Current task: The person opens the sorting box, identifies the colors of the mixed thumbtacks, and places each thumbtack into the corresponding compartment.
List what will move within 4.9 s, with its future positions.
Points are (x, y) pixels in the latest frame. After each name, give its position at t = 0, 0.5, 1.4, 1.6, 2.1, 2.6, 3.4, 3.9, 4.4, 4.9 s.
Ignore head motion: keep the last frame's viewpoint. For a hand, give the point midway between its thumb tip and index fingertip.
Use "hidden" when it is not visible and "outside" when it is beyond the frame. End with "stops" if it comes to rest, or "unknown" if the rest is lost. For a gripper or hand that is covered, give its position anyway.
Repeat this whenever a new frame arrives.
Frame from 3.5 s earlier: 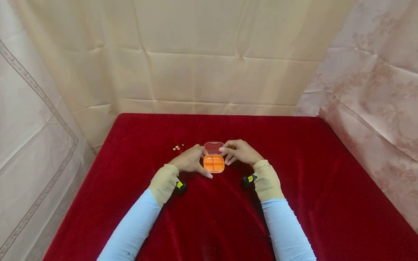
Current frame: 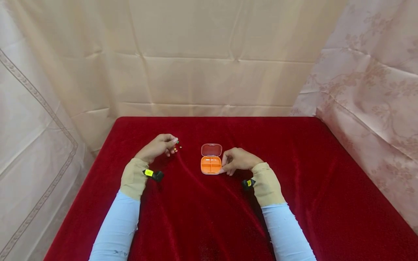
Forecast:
green thumbtack: (178, 141) (180, 142) (181, 145) (182, 146) (183, 148) (183, 148) (185, 151) (188, 151) (190, 153) (191, 154)
left hand: (178, 142) (180, 143) (181, 146) (182, 147) (183, 148) (184, 148) (186, 151) (188, 151) (190, 152) (192, 153)

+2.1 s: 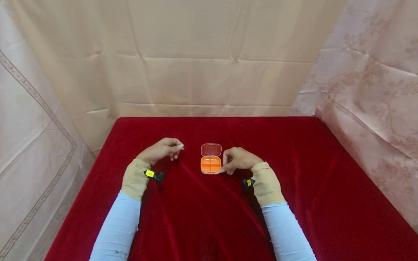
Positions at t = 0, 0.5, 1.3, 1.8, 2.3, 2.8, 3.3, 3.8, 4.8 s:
green thumbtack: (183, 148) (183, 148) (185, 151) (187, 151) (189, 153) (191, 154) (193, 154) (193, 154) (199, 158)
left hand: (183, 148) (183, 148) (185, 151) (187, 151) (190, 152) (192, 153) (193, 154) (193, 154) (200, 158)

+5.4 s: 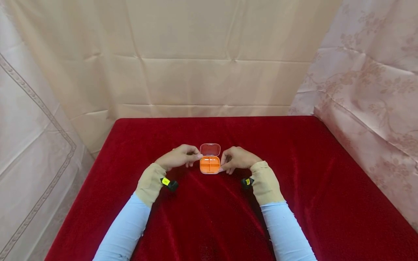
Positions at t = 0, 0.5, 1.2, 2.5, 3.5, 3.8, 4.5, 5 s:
green thumbtack: (202, 158) (205, 160) (210, 162) (213, 169) stops
left hand: (202, 158) (205, 160) (209, 161) (214, 165) (176, 149) (176, 150) (175, 151) (175, 146)

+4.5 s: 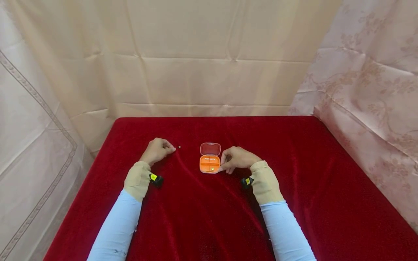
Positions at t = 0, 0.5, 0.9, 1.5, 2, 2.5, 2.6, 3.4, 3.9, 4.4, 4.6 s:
pink thumbtack: (175, 149) (176, 145) (176, 140) (178, 140) (179, 141) (180, 142) (180, 142) (182, 144) (184, 146) stops
left hand: (175, 150) (175, 146) (177, 141) (180, 141) (180, 142) (180, 143) (180, 143) (183, 145) (185, 146) stops

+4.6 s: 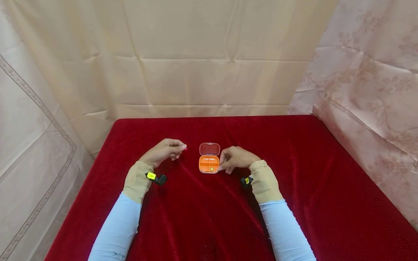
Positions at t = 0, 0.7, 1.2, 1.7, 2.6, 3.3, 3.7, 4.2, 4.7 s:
pink thumbtack: (185, 148) (188, 150) (191, 152) (192, 153) (195, 156) (198, 159) (199, 159) stops
left hand: (186, 148) (188, 151) (191, 153) (191, 153) (195, 156) (198, 158) (199, 159) (200, 160) (201, 161)

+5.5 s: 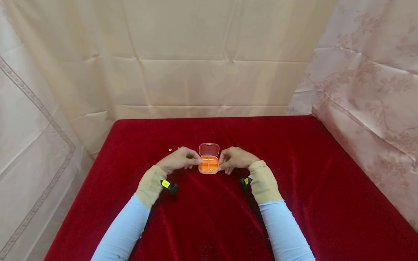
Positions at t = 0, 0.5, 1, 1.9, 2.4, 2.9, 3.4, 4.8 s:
left hand: (202, 162) (203, 163) (203, 164) (201, 162) (173, 145) (171, 149) (171, 149) (175, 146)

